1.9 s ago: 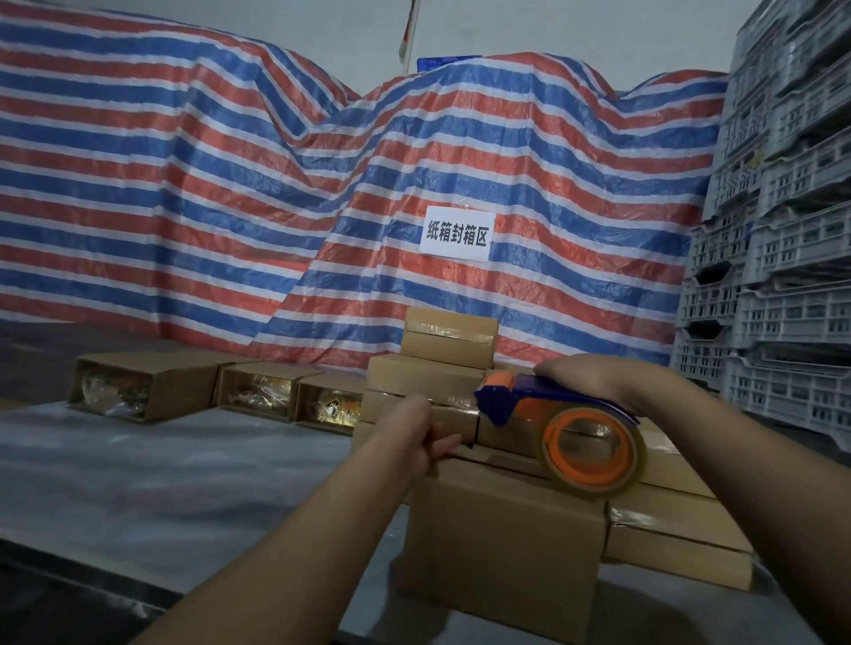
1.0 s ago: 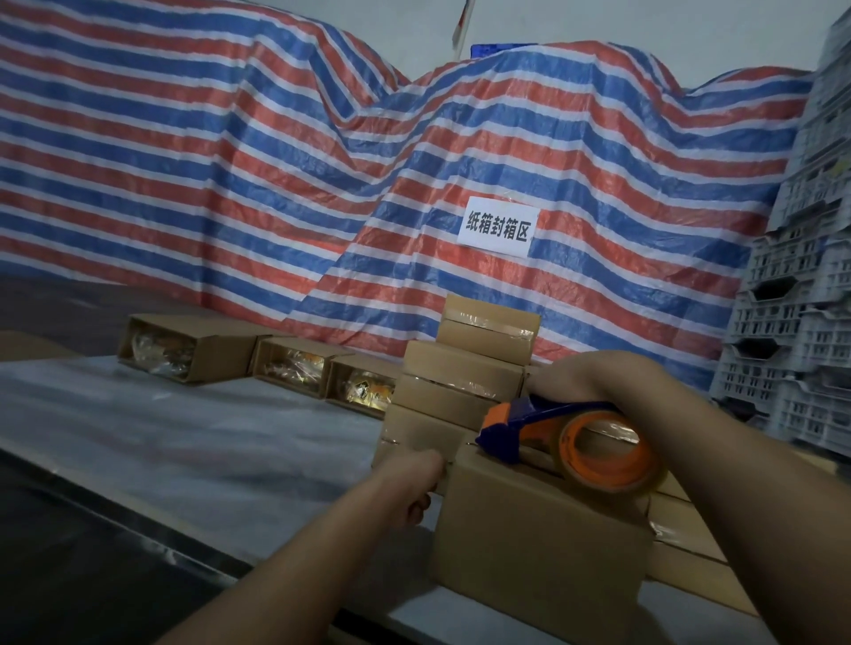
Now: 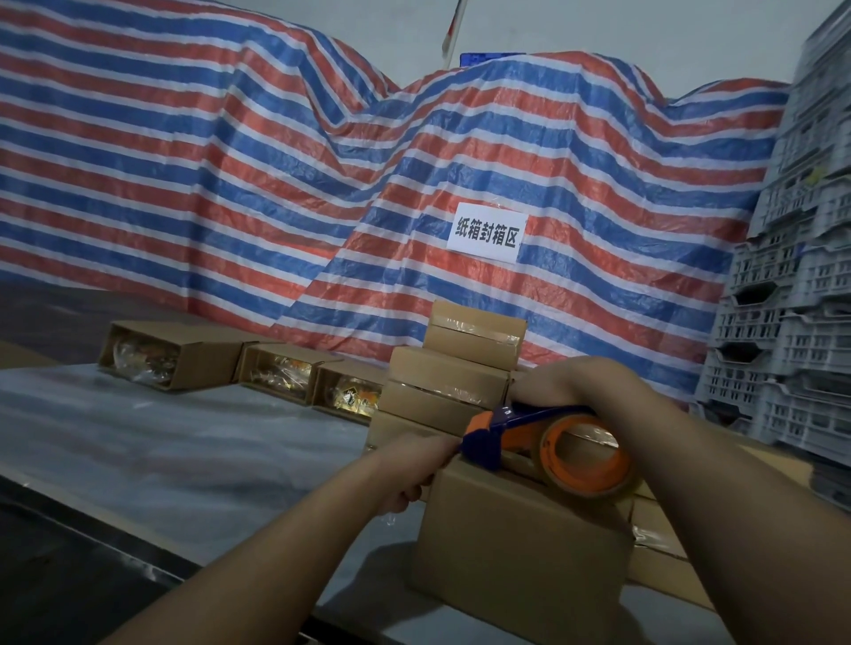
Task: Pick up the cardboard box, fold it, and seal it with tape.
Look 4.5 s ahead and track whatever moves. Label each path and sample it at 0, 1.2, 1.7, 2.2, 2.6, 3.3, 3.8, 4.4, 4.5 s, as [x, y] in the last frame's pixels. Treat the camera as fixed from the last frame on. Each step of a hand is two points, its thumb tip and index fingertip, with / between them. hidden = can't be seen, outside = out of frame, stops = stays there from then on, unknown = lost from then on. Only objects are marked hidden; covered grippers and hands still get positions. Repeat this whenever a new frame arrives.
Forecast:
blue and orange tape dispenser: [553, 446] [710, 507] [747, 545] [791, 589] [746, 581] [750, 637] outside stops
small cardboard box: [521, 548] [524, 550] [522, 554] [520, 557] [517, 555] [516, 556] [508, 555] [512, 541] [527, 503]
left hand: [465, 441]/[446, 469] [544, 434]/[526, 426] unknown
right hand: [502, 397]/[509, 414] [617, 432]/[630, 444] unknown

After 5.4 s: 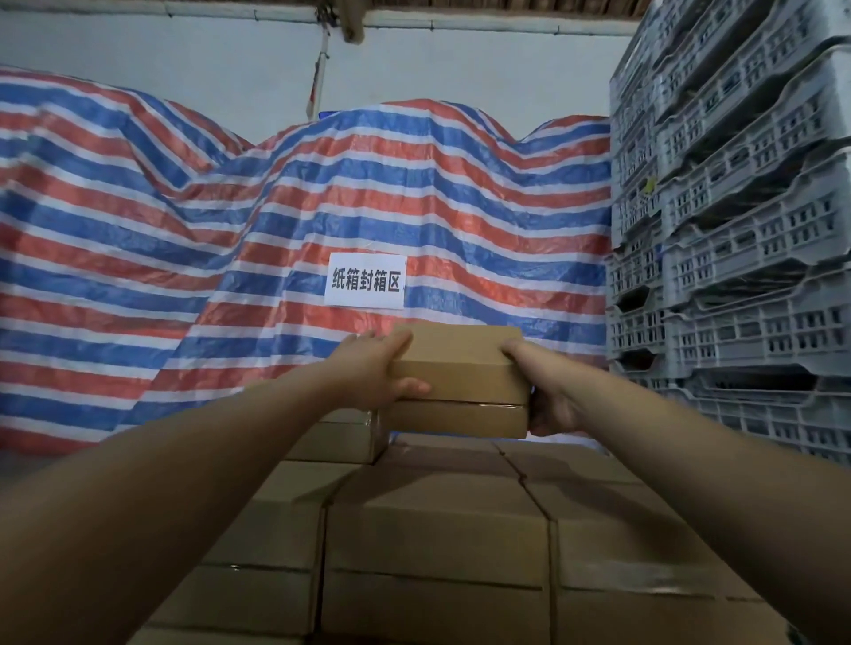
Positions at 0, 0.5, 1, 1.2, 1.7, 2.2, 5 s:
small cardboard box: [459, 379] [448, 422] stops
left hand: [428, 383]/[410, 329] [431, 404]/[405, 370] [324, 318]/[301, 350] [243, 316]/[179, 384] outside outside outside
right hand: [499, 354]/[501, 380] [498, 365]/[508, 426] [487, 335]/[499, 361] [433, 355]/[440, 389] outside outside [442, 634]/[431, 644]

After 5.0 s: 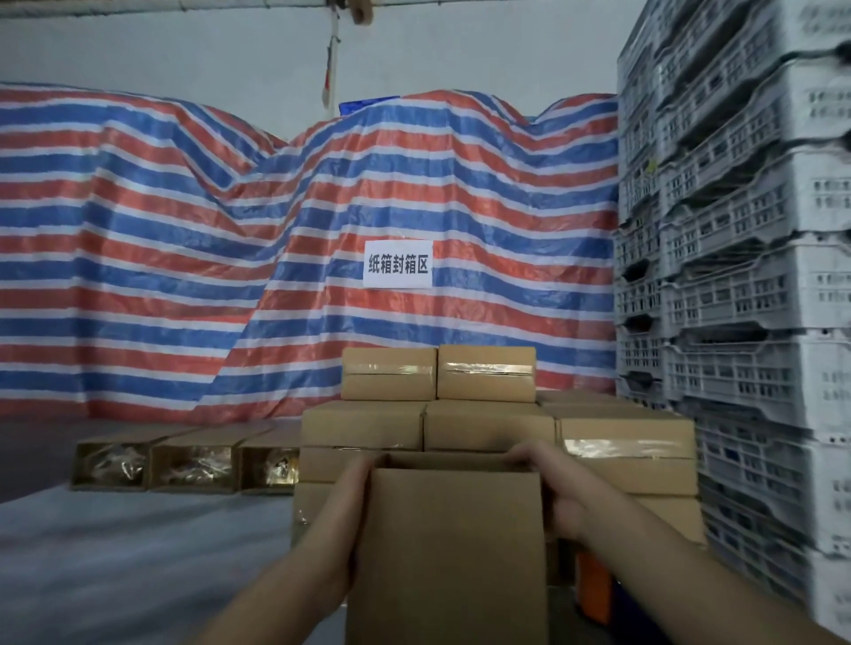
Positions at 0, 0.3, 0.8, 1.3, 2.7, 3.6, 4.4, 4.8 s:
small cardboard box: [449, 552] [457, 544] [463, 557] [462, 570] [462, 587] stops
left hand: [391, 450]/[427, 475] [354, 440]/[409, 462] [377, 467]/[421, 487] [401, 496]/[425, 523] [403, 489]/[407, 497] [392, 499]/[402, 477] [503, 544]/[496, 488] [501, 548]/[486, 490]
right hand: [498, 460]/[491, 473] [520, 445]/[496, 469] [541, 458]/[504, 489] [545, 467]/[505, 503] [509, 493]/[501, 489] [509, 495]/[493, 463] [502, 497]/[489, 500] [599, 536]/[629, 525]

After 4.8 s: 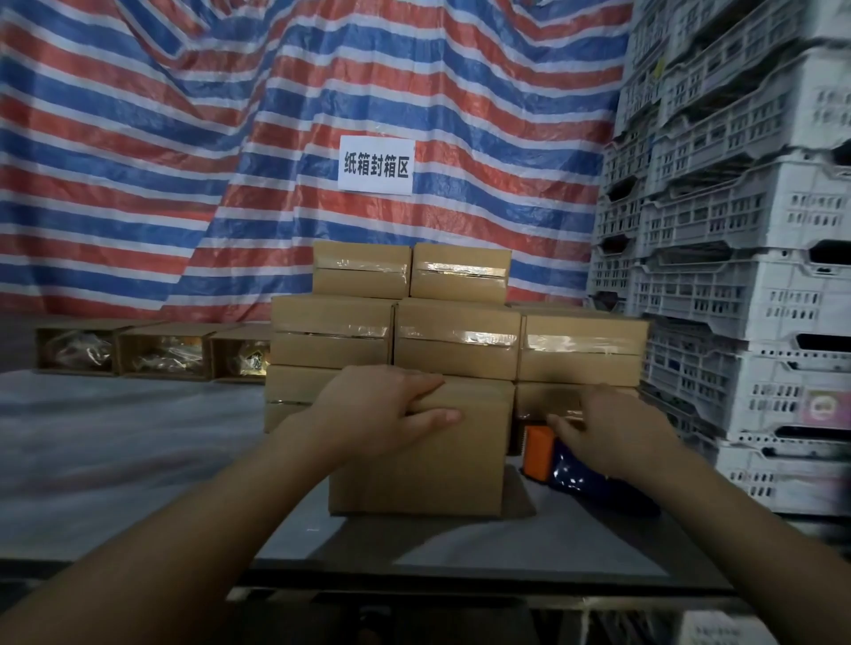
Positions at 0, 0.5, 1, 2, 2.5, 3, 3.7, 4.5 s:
blue and orange tape dispenser: [585, 472] [595, 460] [502, 304] [449, 325] [472, 336] [452, 344] [449, 349] [458, 346]
left hand: [458, 410]/[449, 370] [451, 412]/[448, 367] [401, 314]/[433, 368] [386, 323]/[400, 329] [337, 340]/[343, 344] [313, 375]/[314, 387] [335, 396]/[333, 416] [360, 376]/[349, 400]
right hand: [546, 412]/[573, 406] [558, 428]/[603, 457] [486, 241]/[481, 281] [430, 269]/[433, 302] [441, 291]/[450, 322] [407, 312]/[436, 333] [423, 332]/[416, 340] [416, 308]/[436, 337]

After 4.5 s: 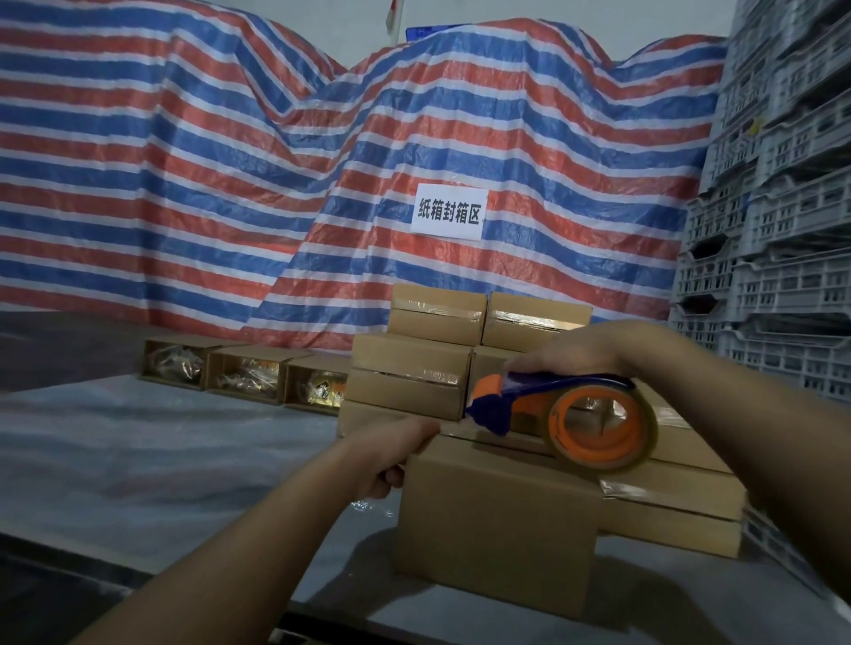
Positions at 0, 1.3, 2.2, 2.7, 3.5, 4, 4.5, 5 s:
blue and orange tape dispenser: [566, 418] [682, 466] [722, 509] [695, 495] [677, 548] [704, 570] stops
left hand: [438, 426]/[428, 451] [553, 489]/[522, 448] [613, 528]/[604, 457] [617, 530]/[609, 456] [612, 528]/[603, 458] [617, 527]/[608, 456] [601, 546]/[596, 441] [460, 411]/[433, 397]
right hand: [502, 363]/[518, 394] [611, 392]/[635, 429] [677, 422]/[679, 476] [624, 434]/[678, 446] [651, 502]/[712, 551] [653, 365]/[614, 373] [606, 416]/[564, 416] [565, 460]/[593, 436]

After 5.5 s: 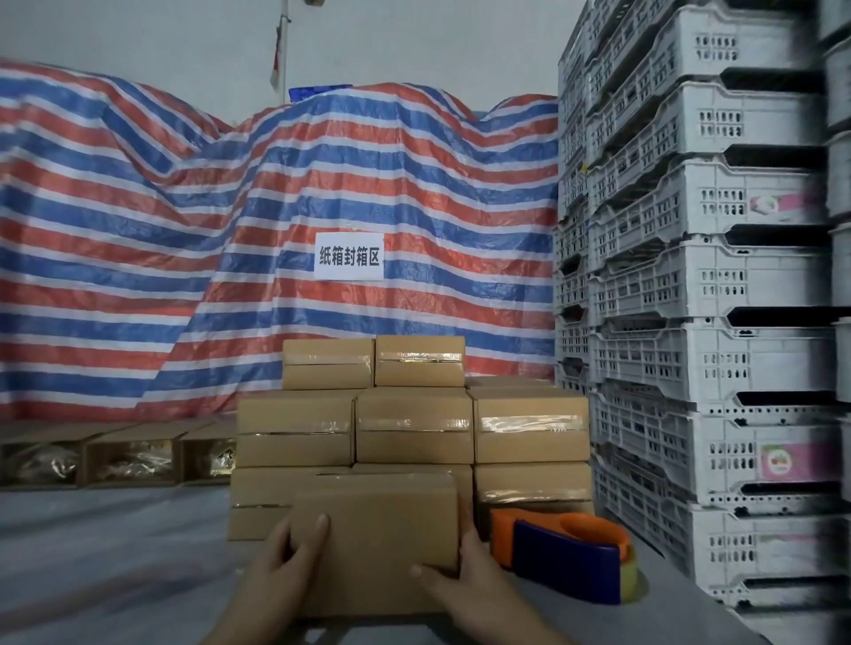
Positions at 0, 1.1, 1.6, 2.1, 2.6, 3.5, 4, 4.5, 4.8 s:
small cardboard box: [375, 548] [531, 309] [517, 335] [509, 363] [509, 364] [505, 364] [505, 364] [505, 364] hidden
left hand: [328, 509]/[326, 507] [515, 330]/[480, 263] [507, 331]/[486, 310] [496, 345]/[474, 332] [492, 326]/[475, 321] [367, 270]/[340, 311] [244, 337]/[228, 374] [156, 446]/[143, 450] [184, 436]/[188, 407]
right hand: [401, 565]/[452, 478] [563, 302]/[570, 309] [542, 315]/[540, 326] [531, 324]/[529, 352] [539, 320]/[552, 331] [426, 250]/[430, 290] [305, 320]/[315, 365] [179, 407]/[181, 420] [168, 381]/[180, 373]

